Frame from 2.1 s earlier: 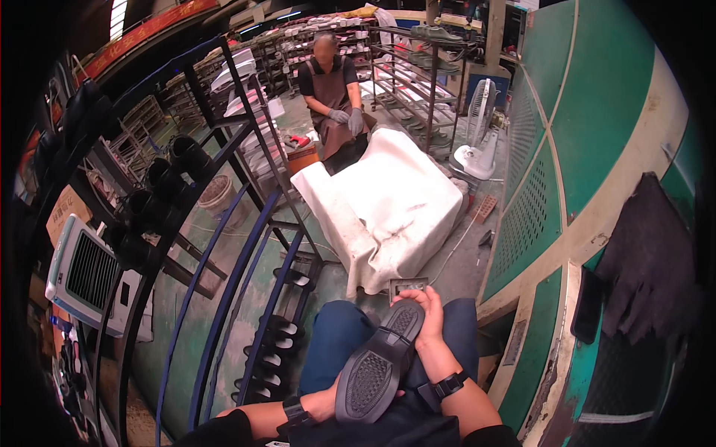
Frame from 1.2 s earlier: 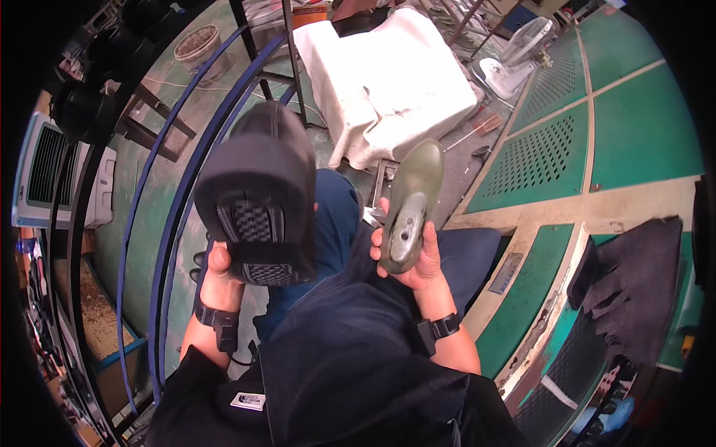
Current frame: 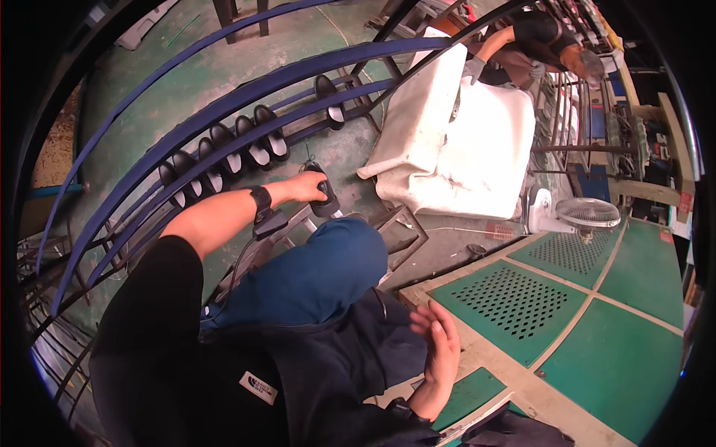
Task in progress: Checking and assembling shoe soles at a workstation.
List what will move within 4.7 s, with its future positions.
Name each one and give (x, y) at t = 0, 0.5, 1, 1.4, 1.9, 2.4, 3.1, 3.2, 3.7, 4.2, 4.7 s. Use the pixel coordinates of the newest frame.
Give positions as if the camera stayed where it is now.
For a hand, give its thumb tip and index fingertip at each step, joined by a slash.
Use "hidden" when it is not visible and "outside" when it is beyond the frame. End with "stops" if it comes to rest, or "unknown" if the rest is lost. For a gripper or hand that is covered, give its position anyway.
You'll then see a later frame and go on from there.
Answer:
black leather shoe: (321, 192) (307, 111) stops
black leather shoe: hidden hidden hidden hidden hidden hidden hidden outside (376, 324) (356, 308) (357, 309)
left hand: (324, 199)/(325, 186) (306, 173)/(309, 157) (260, 192)/(263, 181) (282, 176)/(284, 167) (396, 251)/(395, 241) (403, 252)/(404, 245) (424, 423)/(454, 413) (424, 445)/(454, 427) (382, 316)/(383, 334) (369, 294)/(369, 287) (409, 284)/(402, 286)
right hand: (434, 323)/(429, 304) (399, 347)/(400, 330) (478, 418)/(481, 395) outside (494, 434)/(487, 444) (497, 445)/outside outside outside (438, 320)/(430, 308) (418, 300)/(416, 288) (417, 311)/(416, 297)

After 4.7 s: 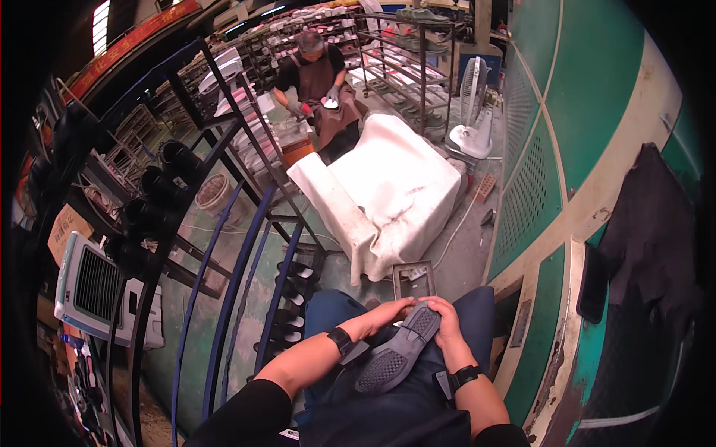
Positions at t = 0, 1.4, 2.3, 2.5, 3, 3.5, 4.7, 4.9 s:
black leather shoe: (399, 349) (385, 338) (334, 299) (271, 297) (288, 330) (296, 331) (255, 284) (255, 284)
green shoe last: hidden hidden (408, 301) (378, 219) (362, 192) (362, 192) hidden hidden
left hand: (410, 299)/(419, 305) (378, 337)/(396, 337) (307, 350)/(342, 308) (260, 343)/(294, 299) (275, 361)/(231, 318) (287, 333)/(281, 328) (318, 295)/(322, 290) (320, 294)/(324, 289)
right hand: (432, 304)/(422, 299) (427, 275)/(402, 287) (434, 304)/(411, 307) (415, 240)/(398, 239) (305, 290)/(286, 311) (301, 330)/(295, 317) (658, 273)/(651, 266) (667, 308)/(662, 306)

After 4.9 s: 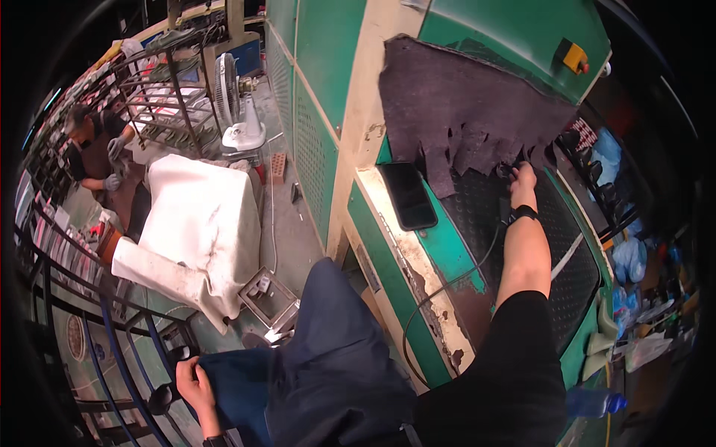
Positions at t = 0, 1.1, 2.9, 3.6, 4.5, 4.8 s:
black leather shoe: hidden hidden (341, 333) (296, 363) (285, 361) (294, 362)
left hand: (197, 369)/(196, 363) (221, 348)/(217, 341) (315, 363)/(322, 320) (285, 383)/(285, 359) (271, 376)/(273, 357) (278, 378)/(278, 358)
right hand: (521, 157)/(515, 158) (475, 142)/(478, 137) (375, 237)/(342, 253) (293, 294)/(282, 305) (283, 293)/(274, 302) (295, 292)/(287, 301)

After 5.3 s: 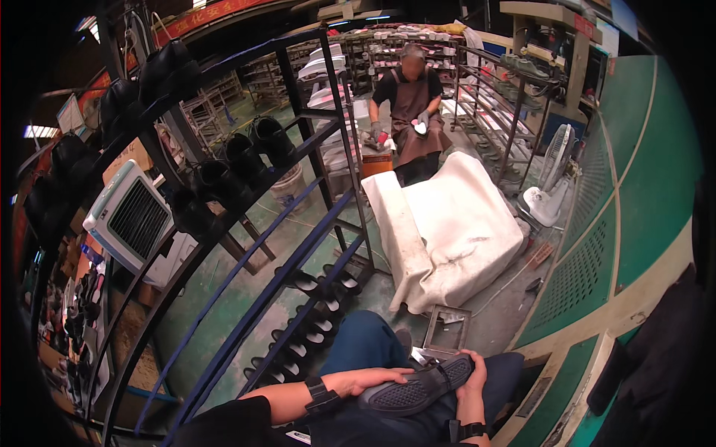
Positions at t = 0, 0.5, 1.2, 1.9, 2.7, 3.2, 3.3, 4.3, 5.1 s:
black leather shoe: (417, 386) (407, 378) (412, 383) (403, 387) (413, 372) (410, 380) (410, 380) (351, 327) (305, 341)
green shoe last: hidden hidden hidden hidden hidden hidden hidden (425, 342) (407, 229)
left hand: (405, 382)/(414, 376) (391, 375)/(403, 372) (394, 384)/(405, 374) (384, 386)/(399, 380) (401, 362)/(422, 388) (385, 362)/(417, 385) (375, 363)/(408, 379) (321, 374)/(373, 330) (316, 358)/(305, 333)
right hand: (474, 352)/(463, 352) (461, 339)/(447, 340) (460, 336)/(445, 332) (448, 340)/(434, 344) (469, 332)/(455, 325) (483, 336)/(454, 330) (487, 336)/(457, 328) (442, 376)/(410, 368) (343, 332)/(329, 330)

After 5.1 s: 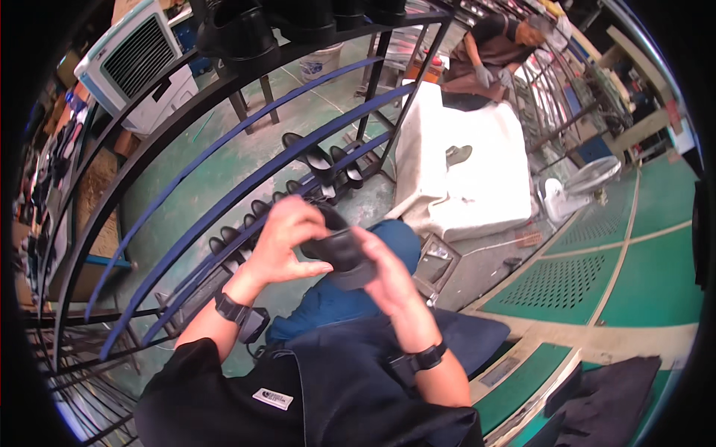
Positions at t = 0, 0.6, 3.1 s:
black leather shoe: (333, 246) (251, 192) (283, 217)
left hand: (331, 267)/(325, 231) (279, 221)/(276, 212) (411, 248)/(413, 242)
right hand: (372, 243)/(347, 232) (394, 271)/(385, 256) unknown

